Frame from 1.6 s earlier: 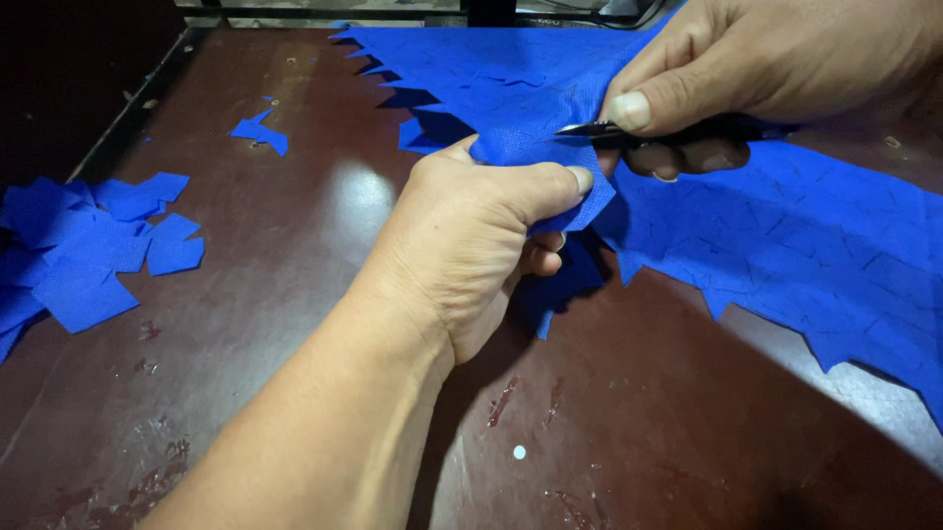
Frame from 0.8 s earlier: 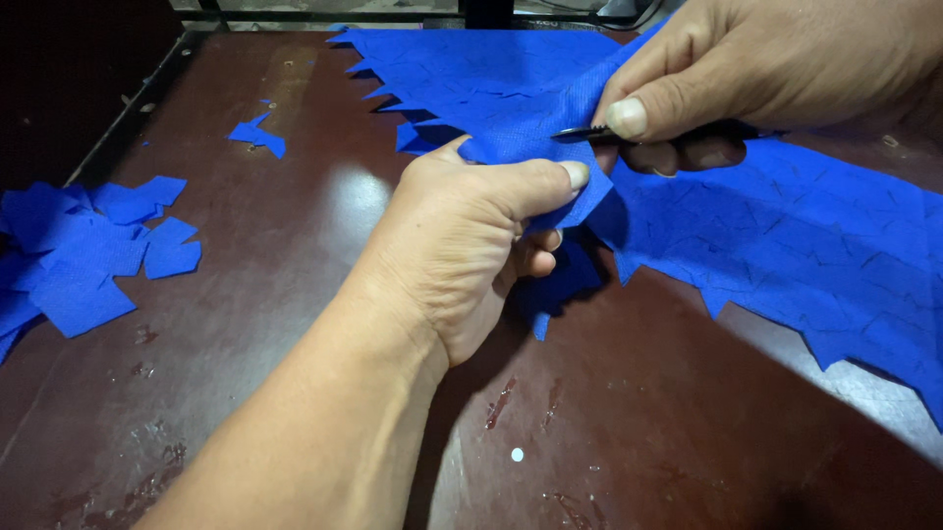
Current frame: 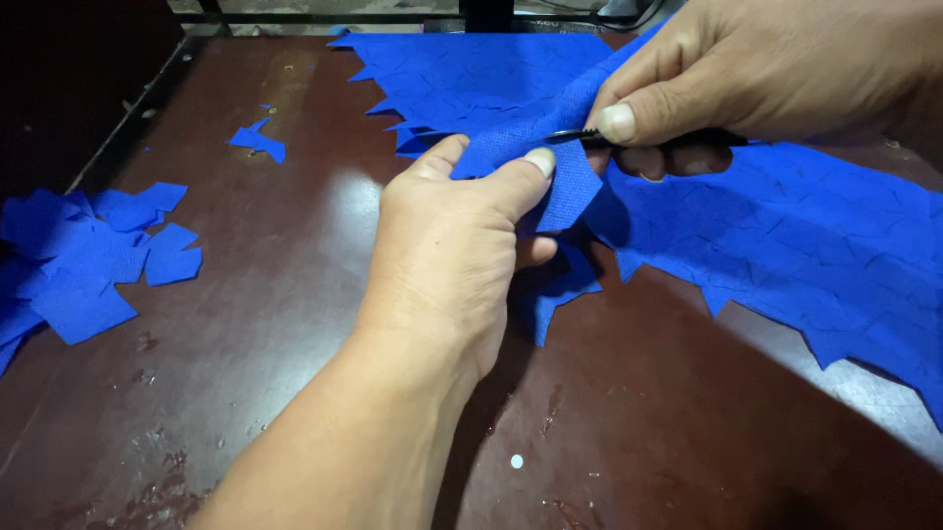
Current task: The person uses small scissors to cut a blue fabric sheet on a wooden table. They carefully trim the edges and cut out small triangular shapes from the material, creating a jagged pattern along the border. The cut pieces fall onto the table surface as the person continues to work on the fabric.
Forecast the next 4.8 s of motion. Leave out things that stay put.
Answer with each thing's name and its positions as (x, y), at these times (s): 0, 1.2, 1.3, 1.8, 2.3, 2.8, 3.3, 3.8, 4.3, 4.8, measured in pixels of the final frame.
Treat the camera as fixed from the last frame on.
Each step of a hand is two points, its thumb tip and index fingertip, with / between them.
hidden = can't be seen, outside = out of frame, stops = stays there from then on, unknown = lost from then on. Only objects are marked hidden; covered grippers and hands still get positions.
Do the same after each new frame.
small black scissors: (641, 137) (631, 132) (631, 132) (647, 122) (639, 126) (622, 130) (618, 131) (625, 130) (604, 140) (636, 138)
large blue fabric sheet: (663, 206) (669, 202) (670, 201) (679, 200) (679, 202) (677, 203) (681, 204) (682, 199) (684, 202) (688, 211)
left hand: (548, 149)/(468, 135) (552, 150)/(530, 160) (552, 147)/(533, 155) (568, 150)/(543, 143) (572, 163)/(544, 154) (582, 173)/(541, 155) (586, 178)/(557, 154) (586, 178)/(526, 156) (600, 197)/(570, 155) (605, 194)/(569, 142)
right hand: (595, 134)/(597, 177) (577, 138)/(625, 179) (579, 136)/(627, 176) (585, 124)/(624, 167) (584, 132)/(627, 167) (572, 138)/(619, 175) (562, 141)/(607, 181) (574, 137)/(610, 171) (553, 142)/(597, 183) (585, 147)/(626, 196)

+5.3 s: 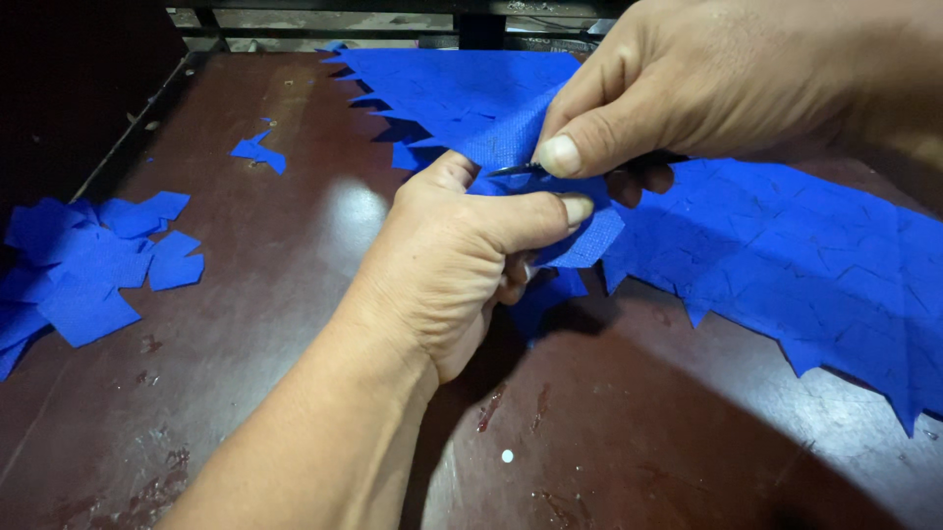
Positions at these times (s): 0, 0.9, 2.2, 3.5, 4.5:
small black scissors: (589, 165) (653, 186) (694, 203) (662, 213) (643, 216)
large blue fabric sheet: (670, 218) (590, 110) (642, 161) (625, 189) (610, 197)
left hand: (587, 205)/(542, 169) (586, 208)/(550, 172) (600, 233)/(586, 205) (583, 132)/(550, 134) (601, 139)/(561, 153)
right hand: (542, 171)/(572, 211) (623, 135)/(606, 180) (631, 185)/(649, 165) (670, 132)/(627, 148) (636, 146)/(625, 173)

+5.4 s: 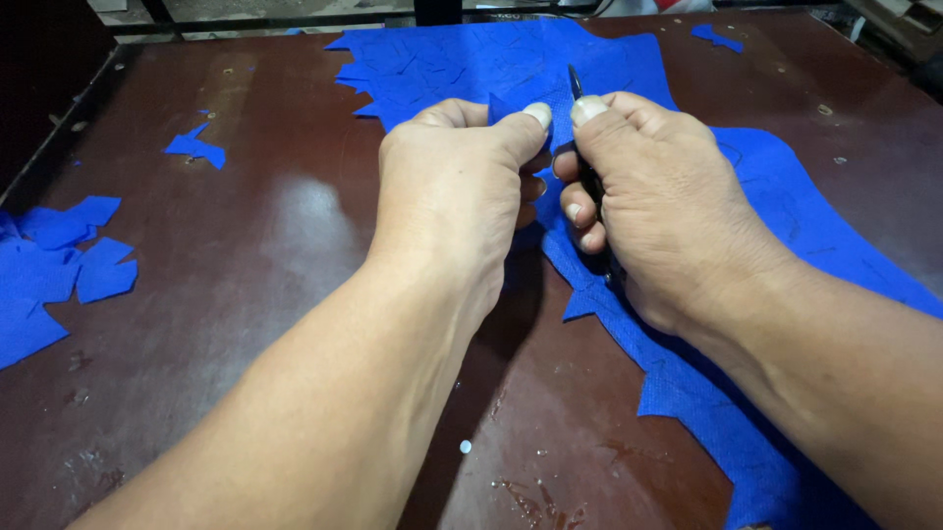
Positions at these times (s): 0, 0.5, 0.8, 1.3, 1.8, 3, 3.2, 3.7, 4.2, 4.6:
small black scissors: (592, 180) (598, 187) (591, 196) (575, 207) (572, 202) (583, 197) (586, 197) (577, 185) (578, 191) (570, 188)
large blue fabric sheet: (557, 155) (541, 165) (587, 88) (584, 104) (591, 103) (599, 80) (609, 74) (604, 74) (613, 81) (605, 78)
left hand: (547, 110)/(511, 130) (496, 135)/(483, 129) (483, 114)/(474, 115) (476, 89)/(452, 114) (480, 110)/(466, 130) (476, 101)/(466, 117) (482, 101)/(468, 122) (484, 94)/(470, 111) (466, 88)/(453, 96) (486, 95)/(472, 107)
right hand: (578, 101)/(570, 139) (584, 105)/(548, 138) (568, 121)/(534, 157) (536, 139)/(515, 184) (542, 138)/(521, 178) (554, 127)/(535, 162) (553, 128)/(543, 171) (555, 123)/(521, 161) (548, 127)/(517, 170) (542, 126)/(516, 169)

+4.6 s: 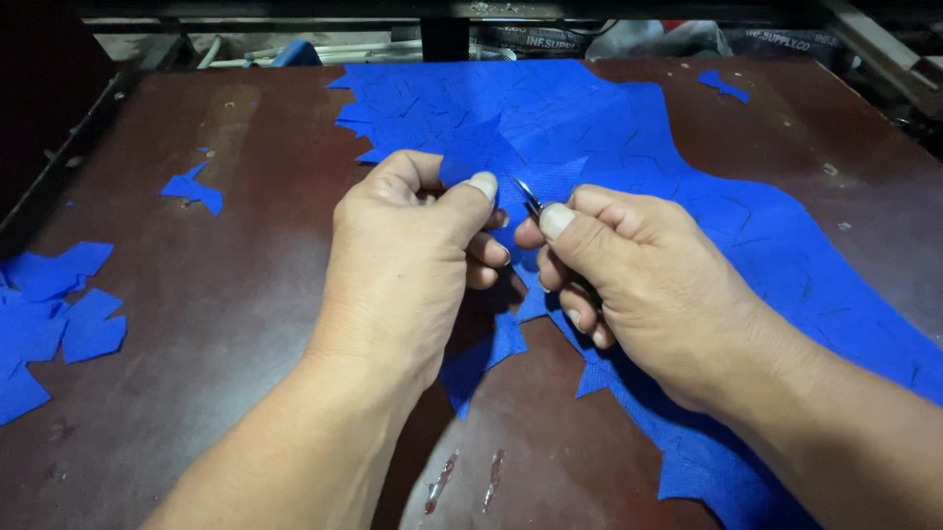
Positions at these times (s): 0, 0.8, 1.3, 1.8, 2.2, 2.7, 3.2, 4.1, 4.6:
left hand: (489, 175)/(474, 186) (490, 177)/(477, 187) (500, 181)/(484, 195) (508, 187)/(489, 204) (471, 179)/(463, 191) (467, 182)/(463, 191) (473, 184)/(469, 177) (494, 189)/(480, 183) (491, 196)/(481, 189)
right hand: (545, 209)/(517, 245) (542, 215)/(520, 250) (546, 210)/(524, 247) (544, 208)/(543, 255) (553, 204)/(525, 242) (557, 211)/(540, 271) (548, 210)/(513, 251) (534, 219)/(519, 257) (533, 224)/(520, 261)

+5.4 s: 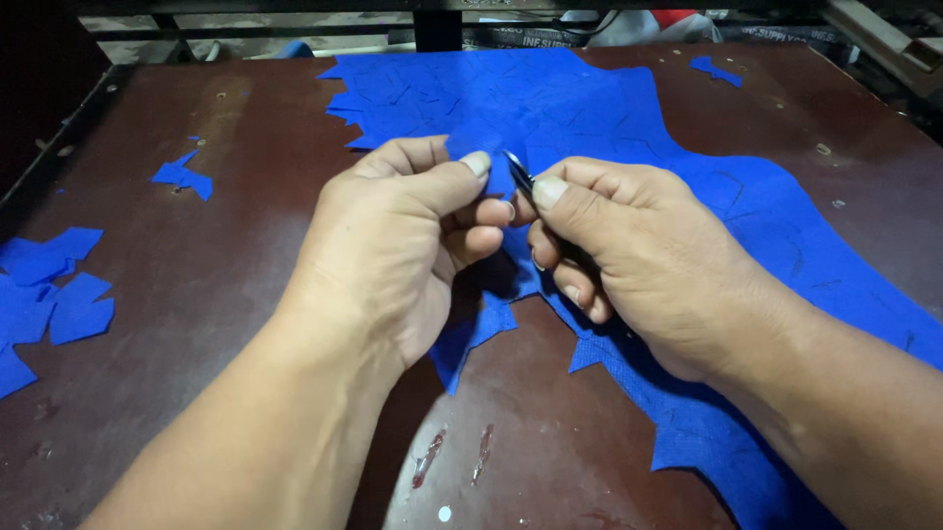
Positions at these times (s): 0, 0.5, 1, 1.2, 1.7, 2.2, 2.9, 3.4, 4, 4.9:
left hand: (487, 159)/(462, 155) (495, 161)/(473, 161) (495, 158)/(465, 158) (488, 148)/(464, 164) (463, 160)/(448, 150) (489, 161)/(475, 163) (484, 163)/(463, 152) (498, 162)/(489, 162) (462, 151)/(459, 148) (495, 162)/(486, 170)
right hand: (536, 178)/(531, 228) (535, 178)/(533, 235) (531, 179)/(533, 235) (532, 184)/(524, 228) (546, 172)/(517, 209) (537, 178)/(503, 223) (538, 174)/(502, 217) (535, 180)/(519, 225) (542, 173)/(515, 219) (528, 185)/(526, 233)

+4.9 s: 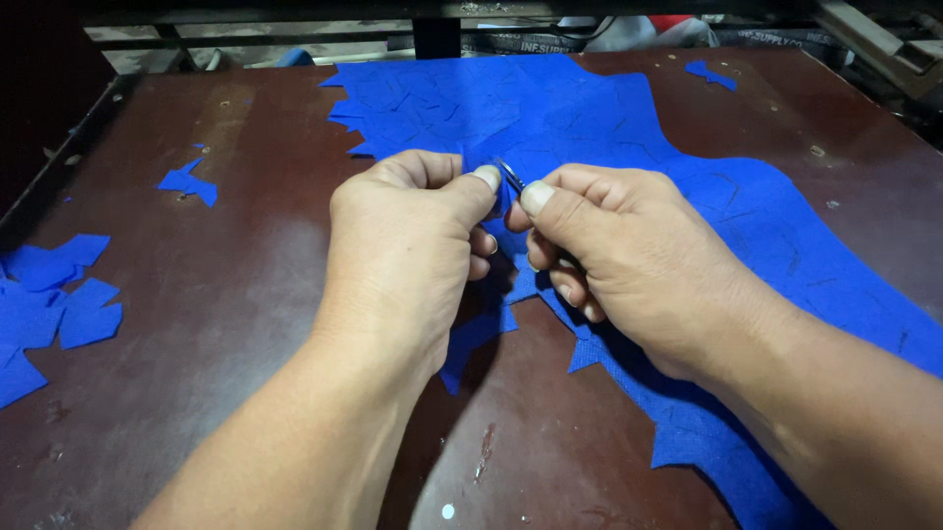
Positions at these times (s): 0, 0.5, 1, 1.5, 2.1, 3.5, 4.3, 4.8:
left hand: (494, 168)/(485, 176) (502, 172)/(489, 179) (502, 172)/(491, 184) (499, 175)/(487, 179) (454, 173)/(472, 147) (489, 164)/(470, 163) (490, 182)/(473, 200) (487, 175)/(471, 201)
right hand: (526, 190)/(525, 236) (525, 185)/(536, 248) (527, 185)/(529, 236) (527, 200)/(519, 233) (535, 185)/(512, 223) (534, 183)/(528, 227) (527, 191)/(539, 253) (525, 190)/(540, 251)

